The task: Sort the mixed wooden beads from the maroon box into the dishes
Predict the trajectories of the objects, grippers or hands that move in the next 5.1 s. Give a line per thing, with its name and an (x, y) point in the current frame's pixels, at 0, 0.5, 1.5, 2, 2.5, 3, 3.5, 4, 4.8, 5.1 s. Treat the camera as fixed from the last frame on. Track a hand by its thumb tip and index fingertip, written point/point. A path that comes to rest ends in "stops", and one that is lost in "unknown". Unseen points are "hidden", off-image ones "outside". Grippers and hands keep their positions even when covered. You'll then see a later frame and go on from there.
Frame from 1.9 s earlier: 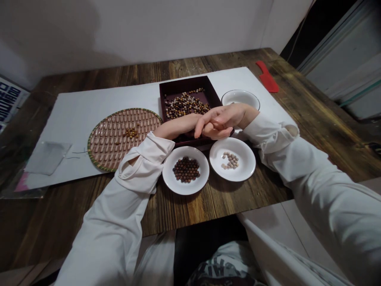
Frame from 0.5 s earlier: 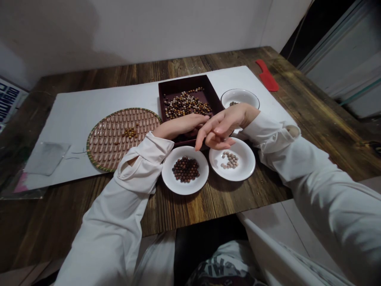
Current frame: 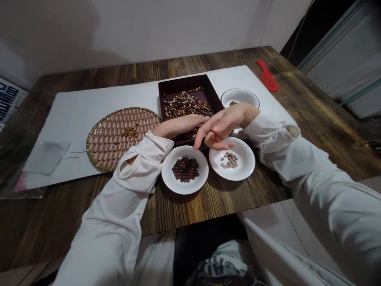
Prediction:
dark brown wooden bead: hidden hidden hidden (199, 123) (198, 120) (196, 120) (202, 126) (202, 136) (200, 144) (199, 146)
left hand: (214, 120)/(211, 132) (207, 126)/(207, 130) (205, 105)/(213, 107) (202, 108)/(210, 112) (201, 109)/(209, 110) (198, 106)/(206, 108) (209, 106)/(210, 121) (214, 115)/(211, 135) (214, 125)/(209, 141) (215, 128)/(209, 144)
right hand: (214, 130)/(198, 150) (201, 114)/(193, 129) (202, 86)/(197, 89) (205, 83)/(202, 84) (209, 82)/(208, 80) (209, 81)/(209, 80) (206, 84)/(205, 84) (203, 86)/(202, 88) (201, 89)/(202, 90) (200, 90)/(202, 90)

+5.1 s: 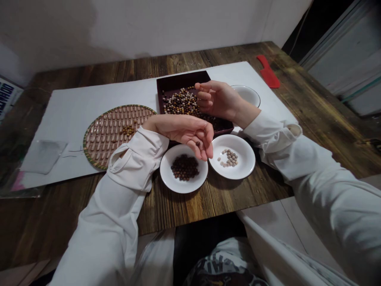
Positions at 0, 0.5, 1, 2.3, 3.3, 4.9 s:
left hand: (215, 126)/(208, 142) (211, 126)/(206, 145) (212, 126)/(207, 144) (213, 127)/(211, 144) (214, 127)/(211, 141) (213, 124)/(217, 139)
right hand: (199, 86)/(201, 86) (199, 87)/(198, 88) (199, 88)/(197, 89) (199, 88)/(195, 92) (190, 106)/(185, 108) (191, 129)/(194, 132)

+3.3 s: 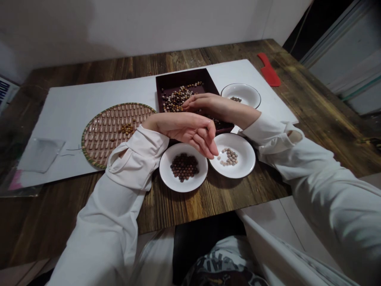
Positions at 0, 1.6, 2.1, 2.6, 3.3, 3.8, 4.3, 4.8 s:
brown patterned wooden bead: hidden hidden hidden hidden hidden (197, 102) (203, 108) (204, 109)
left hand: (214, 125)/(211, 140) (213, 122)/(217, 138) (212, 123)/(218, 137) (214, 123)/(218, 137) (215, 122)/(219, 136) (216, 120)/(219, 136) (216, 121)/(218, 138) (216, 123)/(217, 139)
right hand: (189, 105)/(185, 106) (190, 128)/(194, 131) unknown

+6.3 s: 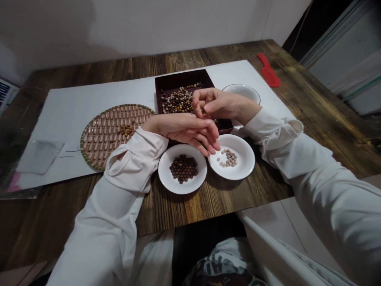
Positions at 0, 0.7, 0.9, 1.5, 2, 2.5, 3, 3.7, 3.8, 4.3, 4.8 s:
right hand: (205, 111)/(198, 105) (204, 114)/(197, 105) (204, 114)/(197, 105) (196, 110)/(196, 104) (195, 111)/(194, 114) (196, 102)/(194, 108) (203, 95)/(202, 94) (205, 96)/(210, 95) (205, 96)/(211, 94) (210, 101)/(215, 94) (206, 102)/(214, 96)

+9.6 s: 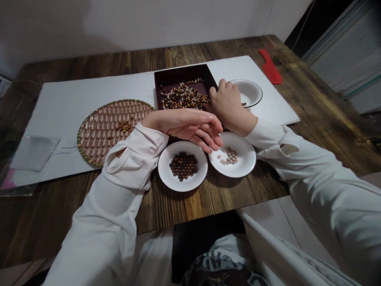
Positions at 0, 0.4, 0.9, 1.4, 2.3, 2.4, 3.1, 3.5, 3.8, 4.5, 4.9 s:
left hand: (217, 118)/(221, 133) (217, 119)/(222, 133) (218, 116)/(221, 133) (211, 96)/(217, 101) (196, 115)/(191, 104) (196, 115)/(190, 104) (212, 117)/(203, 131) (212, 132)/(207, 136) (209, 133)/(209, 135) (212, 125)/(212, 127) (210, 111)/(210, 116)

